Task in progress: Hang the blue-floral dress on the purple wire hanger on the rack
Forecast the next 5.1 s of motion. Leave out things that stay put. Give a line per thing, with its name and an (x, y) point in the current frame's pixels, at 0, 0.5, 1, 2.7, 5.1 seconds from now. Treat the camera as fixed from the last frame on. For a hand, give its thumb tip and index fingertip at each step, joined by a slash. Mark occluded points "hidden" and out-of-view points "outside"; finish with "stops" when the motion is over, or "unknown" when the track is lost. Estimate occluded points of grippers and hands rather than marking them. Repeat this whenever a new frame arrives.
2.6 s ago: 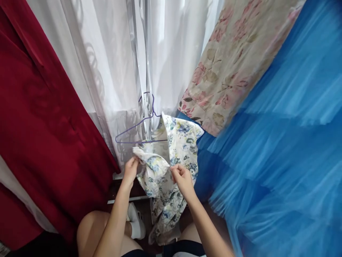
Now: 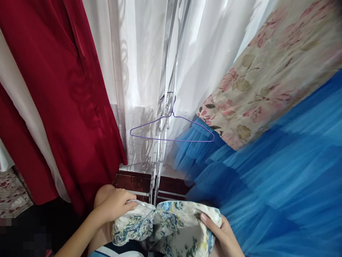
blue-floral white dress: (168, 227) (167, 216) (157, 170) (166, 171) (155, 172)
left hand: (138, 204)/(132, 213) (129, 176)/(133, 176) (128, 133)/(133, 132) (133, 139)/(131, 132) unknown
right hand: (203, 212)/(198, 212) (192, 203)/(199, 216) (187, 142)/(185, 141) unknown

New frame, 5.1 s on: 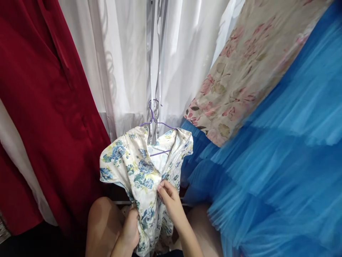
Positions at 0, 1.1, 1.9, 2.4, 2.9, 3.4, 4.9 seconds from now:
right hand: (159, 185)/(162, 194) (156, 199)/(160, 197) (158, 195)/(158, 203) (158, 194)/(159, 202) (157, 190)/(157, 197) (156, 179)/(156, 185) (161, 133)/(159, 136)

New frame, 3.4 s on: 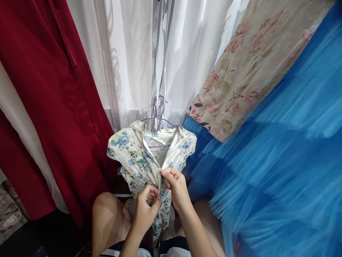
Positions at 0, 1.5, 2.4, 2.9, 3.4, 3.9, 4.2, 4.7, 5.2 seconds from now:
blue-floral white dress: (152, 170) (153, 165) (159, 165) (149, 162) (165, 171) (164, 200) (169, 202) (177, 208) (183, 190)
left hand: (159, 196)/(159, 196) (157, 192)/(157, 193) (162, 131)/(163, 132) (108, 131)/(110, 135) (137, 157)/(135, 161) (169, 168)/(169, 172) (169, 187)/(172, 180) (170, 191)/(167, 189) (164, 198)/(166, 196)
right hand: (162, 171)/(162, 176) (167, 128)/(165, 131) (165, 133)/(167, 139) (155, 157)/(158, 161) (172, 160)/(175, 165) (161, 190)/(159, 183) (171, 184)/(170, 184) (176, 189)/(173, 187) (197, 149)/(199, 149)

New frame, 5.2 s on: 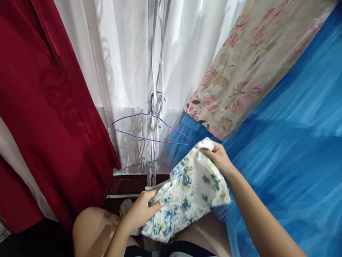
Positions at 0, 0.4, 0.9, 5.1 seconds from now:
blue-floral white dress: (184, 194) (170, 176) (164, 177) (161, 165)
left hand: (164, 205)/(165, 201) (154, 175)/(154, 182) unknown
right hand: (198, 150)/(200, 150) (177, 126)/(177, 126) (173, 129)/(165, 121) (169, 178)/(175, 190)

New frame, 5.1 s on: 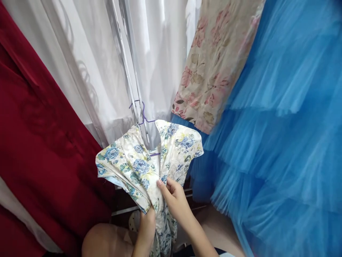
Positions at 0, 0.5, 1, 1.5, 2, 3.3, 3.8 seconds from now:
blue-floral white dress: (152, 171) (149, 170) (148, 173) (147, 174) (151, 175) (150, 181) (148, 173)
left hand: (157, 200)/(154, 188) (160, 200)/(153, 187) (159, 200)/(150, 186) (157, 199)/(151, 186) (155, 195)/(149, 185) (127, 181)/(115, 171) (145, 144)/(146, 146)
right hand: (159, 184)/(167, 194) (160, 184)/(161, 182) (156, 181)/(157, 191) (159, 173)/(155, 181) (148, 139)/(152, 149) (147, 140)/(147, 146) (149, 146)/(152, 154)

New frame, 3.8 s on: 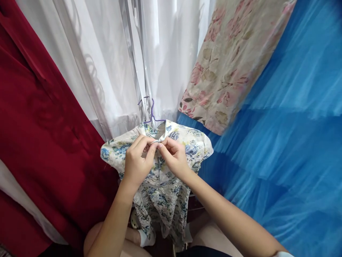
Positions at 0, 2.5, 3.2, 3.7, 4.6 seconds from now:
blue-floral white dress: (159, 175) (191, 200) (183, 225) (211, 195) (162, 177)
left hand: (156, 144)/(157, 145) (183, 167)/(186, 170) (178, 186)/(177, 173) (180, 200)/(181, 206) (111, 155)/(114, 157)
right hand: (159, 146)/(162, 154) (177, 213)/(183, 220) (183, 215)/(192, 213) (227, 135)/(229, 139) (180, 127)/(173, 124)

